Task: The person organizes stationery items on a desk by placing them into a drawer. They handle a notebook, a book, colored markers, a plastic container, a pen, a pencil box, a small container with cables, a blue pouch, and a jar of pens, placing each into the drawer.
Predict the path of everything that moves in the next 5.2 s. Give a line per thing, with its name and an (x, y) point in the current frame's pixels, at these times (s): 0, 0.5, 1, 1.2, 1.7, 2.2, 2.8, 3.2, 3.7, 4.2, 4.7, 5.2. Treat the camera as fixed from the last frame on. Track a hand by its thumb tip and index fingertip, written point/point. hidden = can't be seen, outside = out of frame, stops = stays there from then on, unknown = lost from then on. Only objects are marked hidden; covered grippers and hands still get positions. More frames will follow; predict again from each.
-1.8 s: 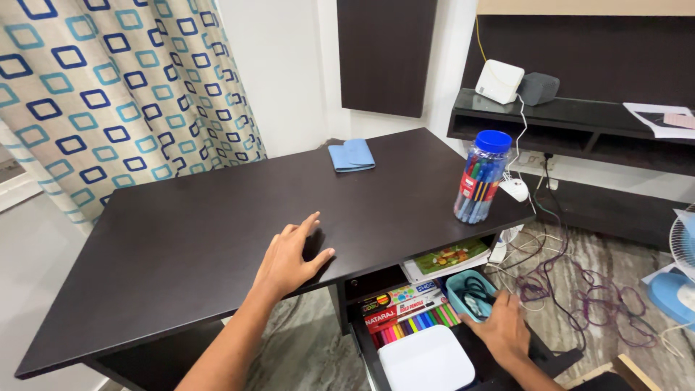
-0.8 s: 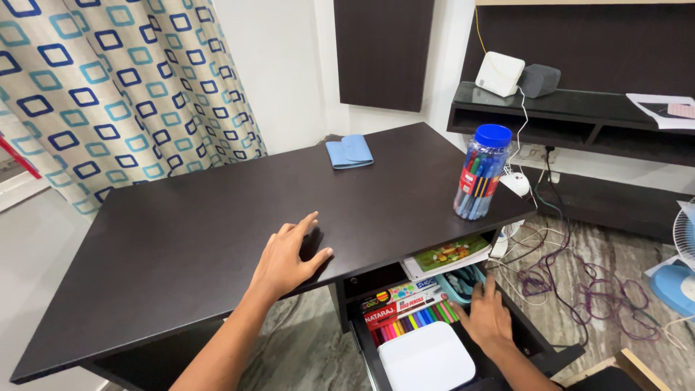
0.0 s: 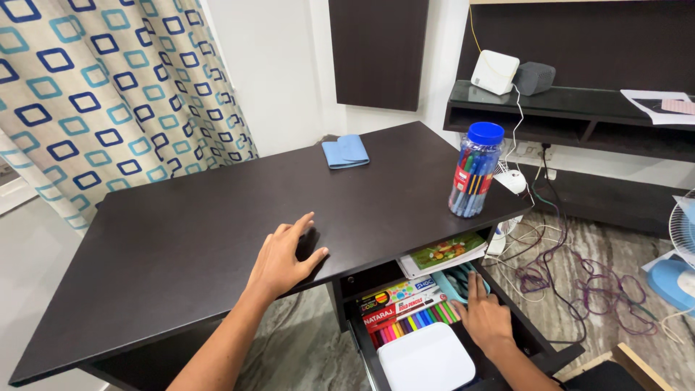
right hand: (454, 302)/(475, 273) (450, 301)/(478, 274) (448, 300)/(479, 277) (450, 296)/(478, 273) (450, 290)/(469, 266) (397, 275)/(400, 250) (339, 207)/(377, 173) (334, 194)/(368, 159) (326, 174)/(353, 139) (327, 169)/(340, 144) (328, 170)/(340, 147) (329, 182)/(340, 157)

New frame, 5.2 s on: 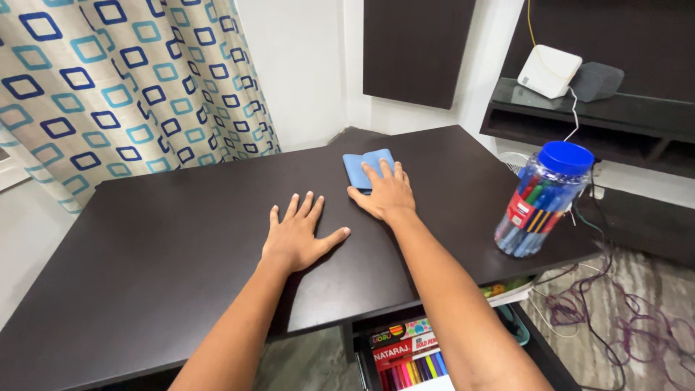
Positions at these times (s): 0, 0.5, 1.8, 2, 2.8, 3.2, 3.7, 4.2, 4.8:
blue manicure pouch: (370, 171) (380, 193) (398, 290) (401, 287) (431, 304) (496, 344) (531, 370) (439, 366) (411, 342)
left hand: (346, 234)/(317, 197) (339, 229)/(322, 208) (326, 250)/(322, 236) stops
right hand: (350, 192)/(366, 163) (359, 219)/(376, 184) (402, 304)/(429, 254) (405, 302)/(435, 271) (457, 324)/(453, 310) (526, 365)/(518, 348) (559, 376)/(559, 362) (462, 363)/(457, 356) (431, 339)/(440, 325)

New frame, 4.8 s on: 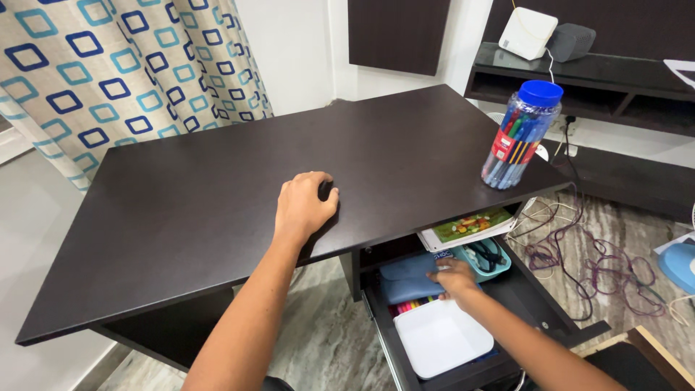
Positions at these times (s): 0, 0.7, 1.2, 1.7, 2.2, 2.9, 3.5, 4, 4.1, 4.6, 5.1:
clear jar of pens with blue lid: (520, 136) (520, 136) (520, 136) (520, 136) (520, 136) (527, 166) (517, 236) (514, 285) (513, 286) (484, 291) (478, 295)
right hand: (427, 275)/(435, 264) (410, 291)/(410, 264) (401, 287)/(410, 259) (511, 189)/(553, 179) (494, 154)/(554, 105) (504, 187)/(536, 147) (501, 261)/(529, 216) (502, 306)/(532, 261) (505, 310)/(529, 261) (492, 318)/(491, 272) (485, 322)/(485, 275)

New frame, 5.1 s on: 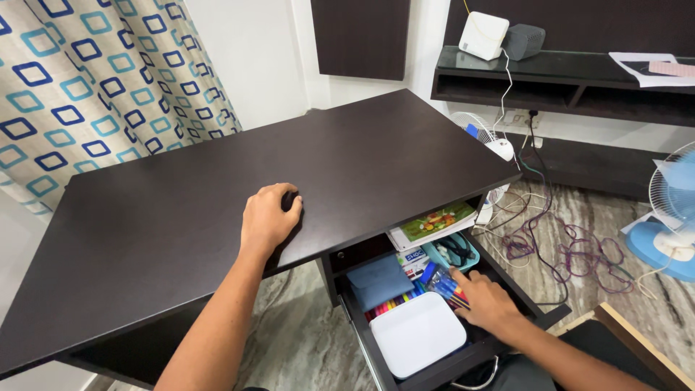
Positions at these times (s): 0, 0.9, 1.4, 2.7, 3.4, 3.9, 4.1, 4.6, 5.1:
blue manicure pouch: (379, 281) (379, 281) (379, 281) (386, 270) (424, 291) (369, 197) (358, 193) (354, 186) (362, 181)
left hand: (298, 198)/(294, 190) (298, 198)/(292, 190) (324, 214)/(322, 210) (372, 288)/(376, 264) (408, 311)/(424, 286) (335, 197)/(348, 176) (321, 196)/(335, 178) (366, 212)/(348, 192) (364, 204)/(349, 190)
right hand: (459, 313)/(455, 268) (464, 296)/(466, 288) (461, 295)/(457, 285) (464, 296)/(460, 283) (426, 287)/(422, 251) (374, 215)/(382, 177) (365, 206)/(373, 181) (371, 177)/(376, 178) (388, 160)/(392, 171)

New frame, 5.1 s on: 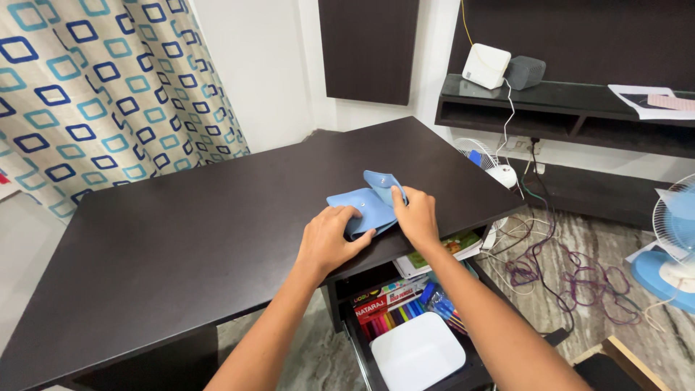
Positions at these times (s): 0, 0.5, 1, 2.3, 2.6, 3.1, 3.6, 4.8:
blue manicure pouch: (367, 206) (361, 205) (355, 205) stops
left hand: (370, 231)/(355, 216) (323, 213)/(303, 174) (335, 222)/(333, 199) (347, 222)/(357, 204) (347, 223)/(358, 203) (348, 226)/(358, 202) (347, 222)/(345, 199) (291, 198)/(290, 193)
right hand: (393, 188)/(397, 198) (407, 198)/(408, 183) (399, 204)/(398, 192) (382, 212)/(378, 202) (388, 206)/(385, 198) (379, 210)/(374, 199) (385, 203)/(382, 188) (380, 199)/(386, 199)

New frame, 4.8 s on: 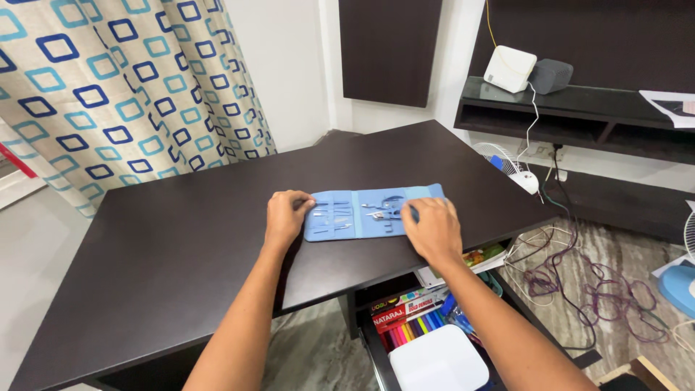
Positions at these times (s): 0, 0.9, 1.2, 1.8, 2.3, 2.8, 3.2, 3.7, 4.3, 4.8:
blue manicure pouch: (372, 213) (375, 213) (376, 212) (375, 213) (379, 207) (386, 201) (386, 201) (385, 201) (393, 210) (393, 210)
thin blue manicure tool: (329, 203) (310, 195) (313, 195) (327, 197) (335, 192) (343, 193) stops
left hand: (312, 200)/(310, 195) (292, 190)/(292, 187) (294, 191)/(296, 189) (310, 200)/(310, 193) (316, 199)/(318, 191) (325, 204)/(324, 191) (324, 204)/(324, 191) (322, 205)/(323, 193) (326, 210)/(325, 207) (327, 206)/(324, 205)
right hand: (404, 205)/(409, 205) (408, 199)/(420, 209) (407, 199)/(420, 209) (406, 199)/(420, 209) (408, 204)/(421, 208) (415, 210)/(421, 198) (414, 210)/(421, 198) (416, 211)/(423, 198) (426, 210)/(430, 206) (426, 211)/(430, 206)

